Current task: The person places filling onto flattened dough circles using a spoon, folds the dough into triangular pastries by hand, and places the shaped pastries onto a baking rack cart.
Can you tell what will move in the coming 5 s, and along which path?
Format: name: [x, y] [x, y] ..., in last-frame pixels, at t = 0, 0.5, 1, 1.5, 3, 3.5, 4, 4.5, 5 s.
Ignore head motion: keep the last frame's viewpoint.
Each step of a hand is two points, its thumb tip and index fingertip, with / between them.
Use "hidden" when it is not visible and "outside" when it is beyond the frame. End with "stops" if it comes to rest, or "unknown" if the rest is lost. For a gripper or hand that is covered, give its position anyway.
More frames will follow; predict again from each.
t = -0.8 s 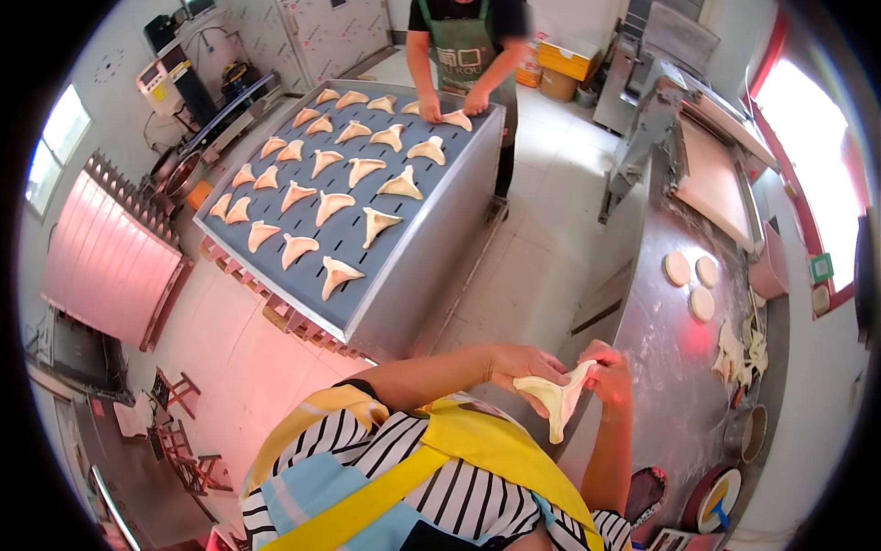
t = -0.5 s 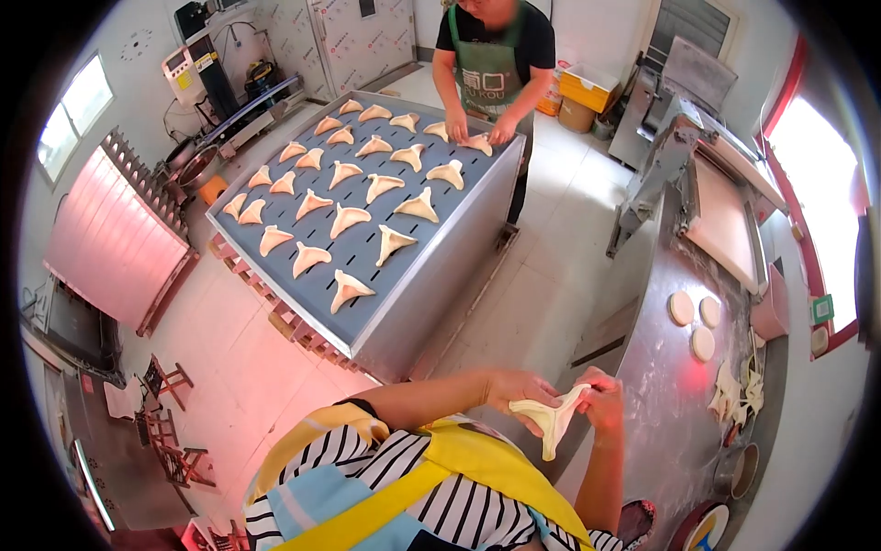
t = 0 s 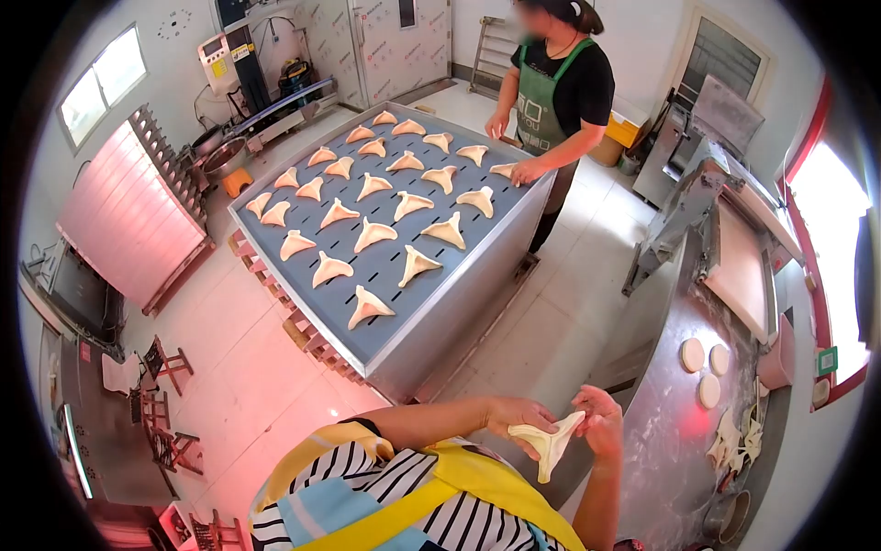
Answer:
triangular dough pastry: [549, 442] [572, 398] [580, 393] [612, 403] outside [645, 542] [652, 510] [649, 465] [652, 469]
left hand: [558, 427]/[566, 438] [574, 391]/[585, 394] [585, 386]/[591, 393] [610, 393]/[616, 401] [638, 543]/[641, 544] [642, 531]/[644, 536] [659, 496]/[658, 508] [653, 455]/[654, 467] [640, 474]/[640, 474]
right hand: [583, 414]/[578, 408] [592, 408]/[600, 397] [588, 407]/[592, 394] [619, 418]/[627, 415] outside outside [648, 524]/[659, 521] [651, 479]/[663, 473] [649, 483]/[654, 478]

